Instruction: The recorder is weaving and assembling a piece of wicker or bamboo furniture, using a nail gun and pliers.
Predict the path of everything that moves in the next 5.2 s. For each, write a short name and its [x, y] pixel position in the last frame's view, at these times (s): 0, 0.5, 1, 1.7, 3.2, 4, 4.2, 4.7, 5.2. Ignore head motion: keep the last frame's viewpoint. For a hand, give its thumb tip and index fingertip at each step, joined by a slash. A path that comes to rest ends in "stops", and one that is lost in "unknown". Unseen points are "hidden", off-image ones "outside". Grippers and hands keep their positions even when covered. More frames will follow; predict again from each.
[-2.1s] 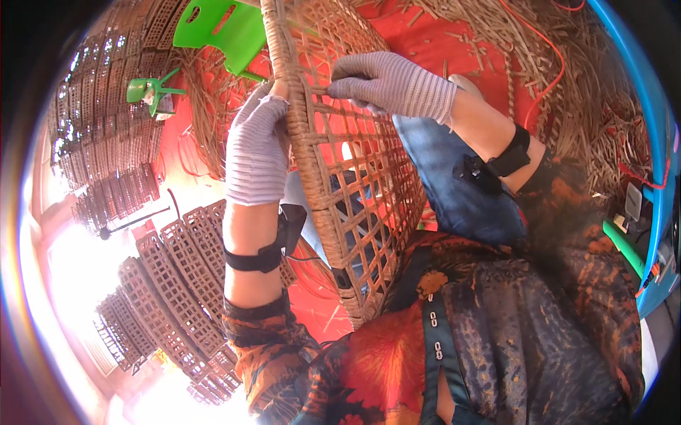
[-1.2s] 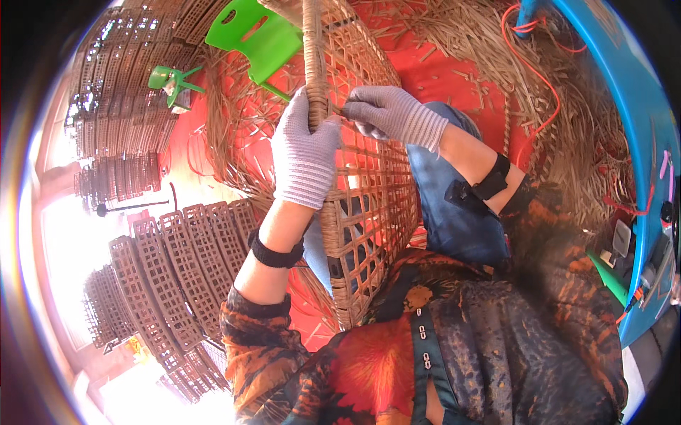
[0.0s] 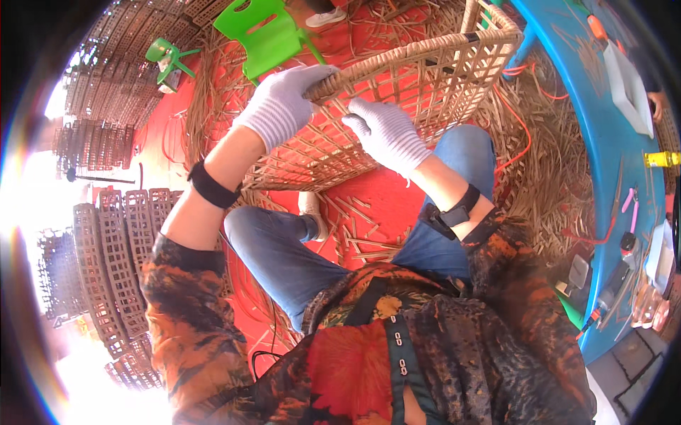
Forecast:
woven wicker furniture panel: [378, 112] [355, 117] [331, 127] [337, 120] [327, 131] [330, 131] [327, 131] [338, 127] [377, 107]
gray pneumatic nail gun: [616, 278] [616, 278] [616, 278] [616, 278] [616, 278] [616, 278] [616, 278] [616, 278] [629, 235]
left hand: [315, 112]/[332, 72] [321, 140]/[328, 131] [172, 169]/[175, 159] [351, 106]/[357, 106] [352, 101]/[358, 101] [358, 101]/[359, 95] [359, 106]/[359, 103] [353, 97]/[359, 105] [320, 95]/[327, 96]
right hand: [348, 117]/[356, 114] [349, 115]/[356, 111] [352, 116]/[361, 112] [361, 117]/[366, 113] [342, 83]/[340, 65] [342, 86]/[344, 67] [338, 84]/[341, 68] [337, 89]/[335, 71] [625, 207]/[638, 210]

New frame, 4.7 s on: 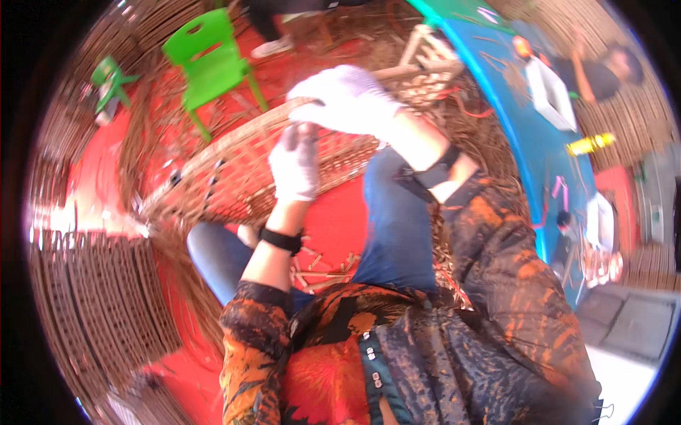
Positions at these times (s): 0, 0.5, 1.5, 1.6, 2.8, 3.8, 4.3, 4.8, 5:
woven wicker furniture panel: [293, 154] [321, 137] [286, 149] [285, 150] [278, 149] [279, 152] [283, 150] [290, 150] [295, 146]
gray pneumatic nail gun: [562, 240] [567, 213] [429, 147] [410, 148] [341, 153] [332, 155] [338, 153] [321, 155] [432, 144]
left hand: [308, 125]/[310, 133] [269, 125]/[275, 126] [306, 118]/[301, 120] [306, 118]/[302, 120] [294, 136]/[291, 130] [291, 127]/[289, 120] [291, 127]/[293, 119] [292, 120]/[288, 114] [287, 134]/[285, 124]
right hand: [297, 116]/[293, 99] [556, 192]/[569, 191] [430, 168]/[429, 160] [406, 177]/[405, 164] [335, 188]/[335, 166] [323, 191]/[326, 168] [325, 188]/[327, 166] [316, 177]/[326, 145] [418, 160]/[420, 161]

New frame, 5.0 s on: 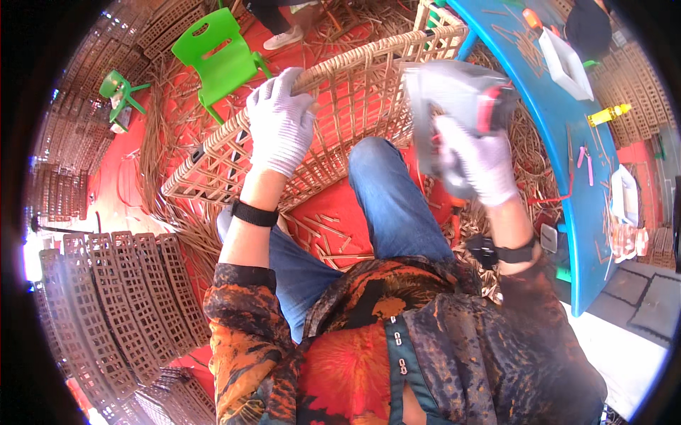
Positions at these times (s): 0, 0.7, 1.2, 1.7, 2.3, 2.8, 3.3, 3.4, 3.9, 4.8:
woven wicker furniture panel: [319, 122] [361, 109] [360, 105] [330, 120] [319, 126] [321, 128] [324, 126] [324, 125] [314, 118] [306, 108]
gray pneumatic nail gun: [455, 106] [595, 218] hidden hidden [595, 211] stops
pink-handled cutting pliers: [585, 159] [585, 159] [580, 155] [557, 101] [377, 108] [531, 96] [574, 153] [579, 161] stops
left hand: [310, 111]/[307, 102] [292, 115]/[290, 108] [297, 119]/[293, 111] [320, 132]/[313, 128] [304, 120]/[300, 106] [293, 87]/[290, 74] [298, 95]/[296, 71] [300, 93]/[297, 70] [293, 81]/[290, 61] [282, 56]/[278, 40]
right hand: [443, 126]/[445, 127] [589, 215]/[598, 221] [573, 150]/[579, 151] [572, 108]/[557, 93] [402, 116]/[383, 101] [524, 109]/[531, 88] [570, 140]/[585, 137] [547, 114]/[556, 105] [318, 68]/[312, 46] [308, 45]/[306, 31]

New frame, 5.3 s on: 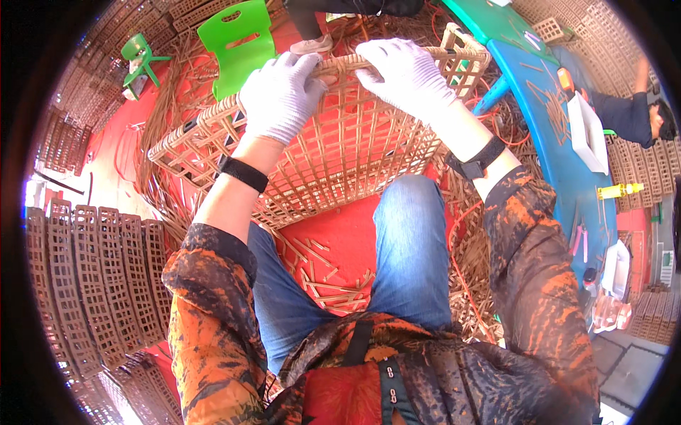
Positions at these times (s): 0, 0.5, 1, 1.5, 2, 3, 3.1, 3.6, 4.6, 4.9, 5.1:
woven wicker furniture panel: [325, 138] [326, 139] [331, 138] [319, 146] [322, 140] [318, 143] [317, 144] [358, 125] [351, 118] [339, 115] [337, 112]
pink-handled cutting pliers: [581, 238] [581, 238] [581, 238] [581, 238] [581, 238] [581, 238] [581, 238] [581, 238] [581, 226] [599, 229] [598, 182]
left hand: [323, 79]/[316, 58] [321, 79]/[315, 65] [334, 83]/[316, 76] [314, 93]/[312, 76] [318, 85]/[306, 80] [310, 71]/[309, 65] [315, 60]/[317, 56] [326, 65]/[326, 59] [318, 52]/[314, 51] [307, 38]/[306, 41] [307, 29]/[303, 33]
right hand: [361, 72]/[366, 51] [365, 74]/[369, 51] [397, 74]/[400, 57] [402, 74]/[401, 57] [351, 112]/[356, 107] [334, 106]/[335, 103] [333, 97]/[332, 104] [387, 129]/[384, 131] [576, 228]/[588, 226] [601, 216]/[596, 219] [602, 182]/[598, 172]

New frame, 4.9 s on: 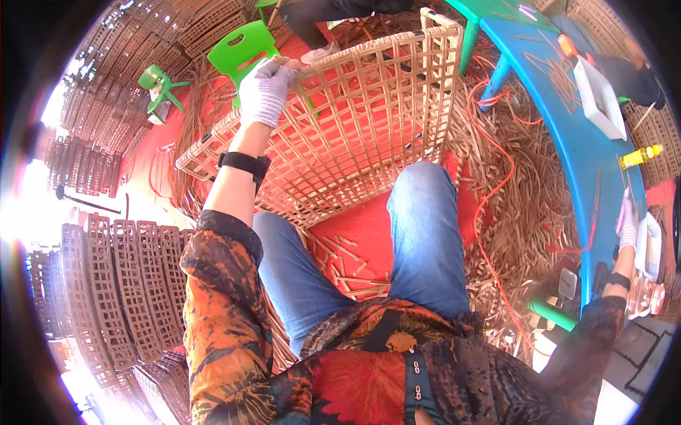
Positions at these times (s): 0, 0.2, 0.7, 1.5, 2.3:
woven wicker furniture panel: [335, 127] [334, 125] [322, 136] [310, 131] [306, 132]
pink-handled cutting pliers: [625, 209] [613, 156] [350, 89] [333, 82] [326, 74]
left hand: [292, 65]/[293, 67] [291, 57]/[291, 60] [283, 67]/[286, 67] [305, 111]/[304, 103] [313, 119]/[308, 113]
right hand: [624, 195]/[620, 199] [616, 156]/[612, 145] [371, 95]/[351, 63] [344, 85]/[350, 86] [340, 81]/[346, 79]

